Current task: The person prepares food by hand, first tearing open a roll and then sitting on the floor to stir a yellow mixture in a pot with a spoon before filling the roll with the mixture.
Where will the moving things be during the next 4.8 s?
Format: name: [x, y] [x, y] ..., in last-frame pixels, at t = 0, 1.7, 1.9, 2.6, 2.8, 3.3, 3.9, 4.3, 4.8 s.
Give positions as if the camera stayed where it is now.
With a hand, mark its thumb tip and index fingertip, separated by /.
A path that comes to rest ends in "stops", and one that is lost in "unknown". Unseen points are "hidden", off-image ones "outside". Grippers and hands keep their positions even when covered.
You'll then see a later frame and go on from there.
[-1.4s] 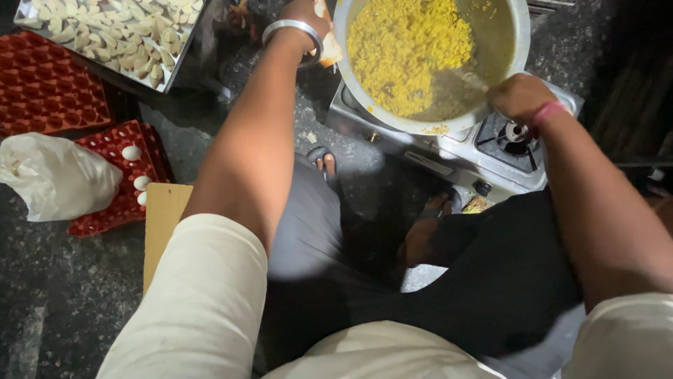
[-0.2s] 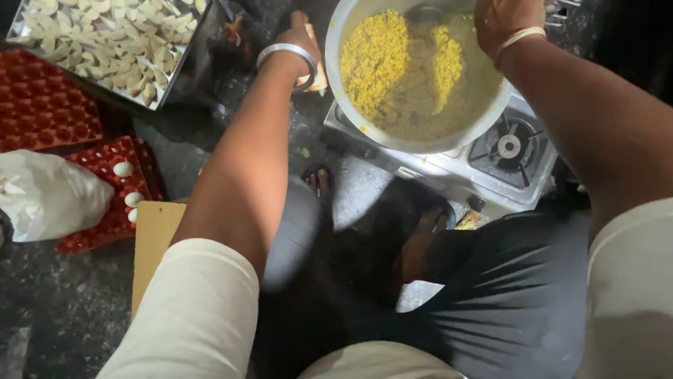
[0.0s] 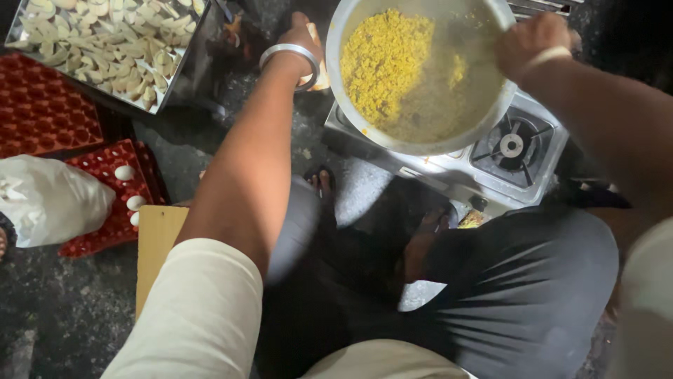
long metal serving spoon: [515, 51] hidden outside [421, 40] [463, 54] [457, 68] [456, 30] [499, 50] [479, 70]
left hand: [314, 38]/[302, 17] [308, 38]/[296, 14] [314, 37]/[302, 14] [324, 52]/[316, 24] [325, 48]/[315, 26] [324, 49]/[320, 33] [327, 48]/[320, 29] [333, 53]/[329, 53] [332, 61]/[327, 51]
right hand: [514, 53]/[525, 50] [497, 45]/[483, 30] outside [427, 45]/[422, 48] [456, 62]/[452, 62] [432, 83]/[437, 87] [426, 30]/[433, 35] [475, 63]/[484, 67] [437, 78]/[441, 84]

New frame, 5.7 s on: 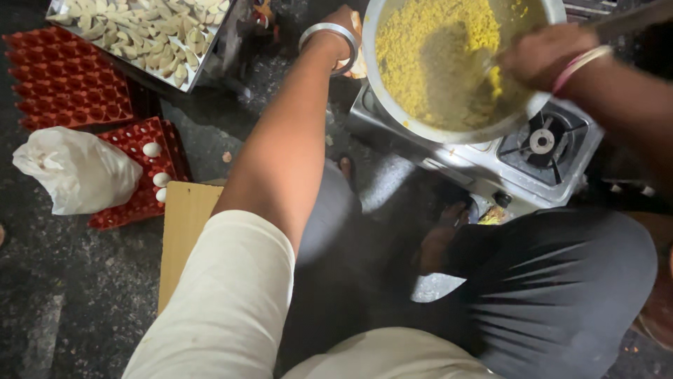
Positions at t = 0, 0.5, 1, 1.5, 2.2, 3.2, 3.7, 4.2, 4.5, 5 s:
bread roll: [357, 48] [352, 46] [352, 45] [353, 43] [350, 46] [353, 31] [370, 5] [354, 21] [353, 16] [351, 16]
long metal serving spoon: [557, 44] [514, 77] [514, 41] [551, 73] hidden [484, 27] [543, 1] [545, 33] [547, 52] [517, 52]
left hand: [358, 48]/[356, 40] [355, 55]/[350, 45] [351, 43]/[347, 34] [353, 34]/[347, 18] [350, 54]/[346, 40] [350, 18]/[340, 1] outside [354, 7]/outside [348, 14]/outside [345, 17]/outside
right hand: [528, 72]/[529, 64] [465, 96]/[470, 96] [484, 33]/[489, 33] [510, 96]/[524, 96] unknown

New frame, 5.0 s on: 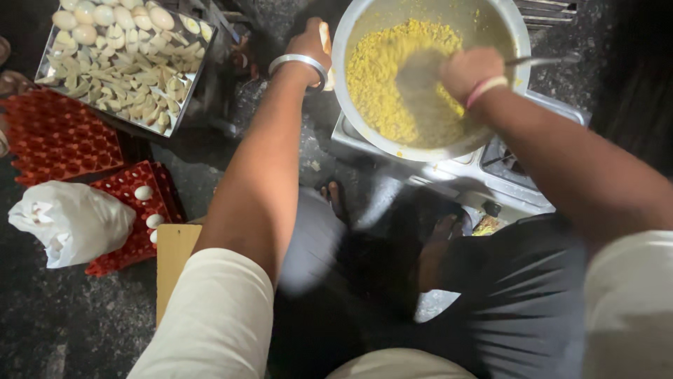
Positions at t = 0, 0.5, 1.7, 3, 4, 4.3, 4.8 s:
bread roll: [327, 53] [325, 48] [321, 47] [328, 47] [321, 46] [322, 26] [324, 33]
long metal serving spoon: [492, 66] [430, 65] [469, 22] [494, 77] [511, 96] [479, 94] [490, 113]
left hand: [321, 54]/[315, 25] [322, 48]/[316, 19] [320, 48]/[310, 23] [323, 47]/[313, 21] [321, 39]/[314, 11] [323, 34]/outside [314, 28]/[303, 12]
right hand: [456, 71]/[460, 78] [404, 71]/[406, 72] [453, 18]/[458, 21] [476, 73]/[478, 78] [499, 90]/[506, 91] [494, 129]/[500, 129] [499, 142]/[504, 136]

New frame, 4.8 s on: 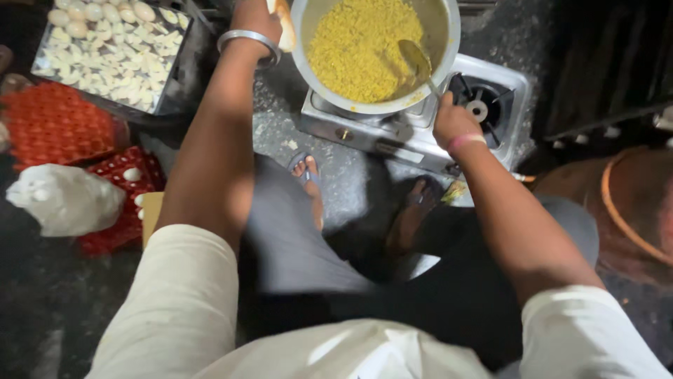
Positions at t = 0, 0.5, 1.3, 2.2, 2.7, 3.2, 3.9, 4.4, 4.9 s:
bread roll: [282, 21] [340, 38] outside [333, 7] [325, 7] [326, 11] [327, 8] [321, 10] [333, 18]
long metal serving spoon: [431, 83] [482, 56] [423, 37] [428, 23] [418, 57] [417, 77] [415, 72] [412, 66] [444, 62]
left hand: [272, 16]/[262, 4] [339, 40]/[329, 6] outside outside outside [325, 1]/outside [326, 2]/outside [320, 3]/outside [336, 9]/outside
right hand: [442, 108]/[446, 104] [478, 79]/[483, 67] [423, 62]/[431, 57] [429, 51]/[437, 46] [433, 79]/[434, 66] [432, 91]/[440, 87] [429, 85]/[433, 98] [426, 86]/[439, 99] [458, 87]/[465, 100]

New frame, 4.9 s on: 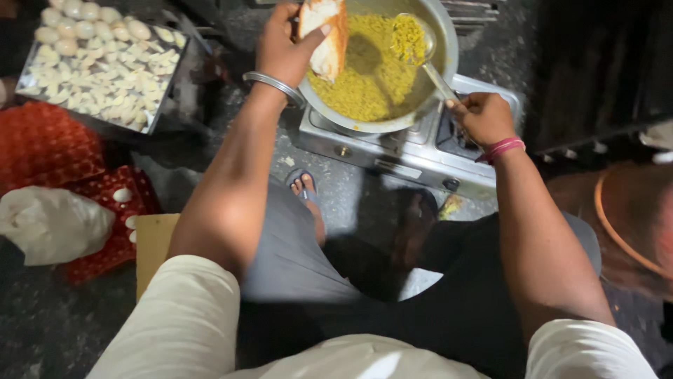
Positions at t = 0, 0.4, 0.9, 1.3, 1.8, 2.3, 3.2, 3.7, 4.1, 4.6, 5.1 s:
bread roll: [325, 37] [360, 31] [372, 41] [372, 41] [371, 42] [371, 43] [376, 49] [407, 61] [450, 101] [446, 92] [435, 90]
long metal serving spoon: [436, 79] [502, 69] [469, 61] [468, 62] [469, 63] [523, 79] [506, 70] [494, 59] [472, 63] [482, 61] [471, 65]
left hand: [327, 29]/[310, 6] [363, 16]/outside [378, 38]/[357, 14] [377, 38]/[357, 13] [376, 39]/[357, 16] [376, 37]/[361, 14] [382, 51]/[368, 23] [404, 66]/[396, 39] [439, 104]/[459, 87] [442, 93]/[435, 70] [428, 84]/[434, 70]
right hand: [451, 103]/[459, 116] [504, 93]/[508, 107] [479, 90]/[482, 100] [478, 90]/[481, 101] [479, 90]/[482, 101] [513, 103]/[528, 101] [511, 90]/[515, 95] [483, 92]/[489, 89] [466, 81]/[464, 86] [463, 92]/[470, 77] [456, 92]/[463, 80]

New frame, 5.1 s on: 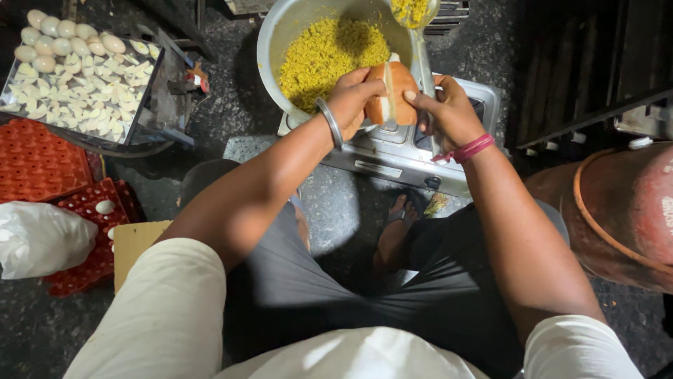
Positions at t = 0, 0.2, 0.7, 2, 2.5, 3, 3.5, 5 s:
bread roll: [391, 94] [388, 98] [391, 98] [363, 88] [334, 66] [339, 67] [337, 63] [290, 60]
long metal serving spoon: [424, 67] [428, 66] [428, 64] [421, 69] [380, 86] [376, 87] [370, 82] [364, 110]
left hand: [384, 89]/[391, 74] [389, 93]/[380, 68] [390, 94]/[380, 68] [338, 74]/[358, 65] [311, 57]/[316, 51] [316, 52]/[323, 44] [310, 48]/[320, 41] [262, 56]/[273, 47]
right hand: [411, 95]/[418, 83] [404, 101]/[423, 83] [412, 99]/[424, 79] [421, 99]/[415, 85] [403, 135]/[391, 105] [403, 134]/[397, 99] [406, 133]/[396, 95] [379, 122]/[381, 121]

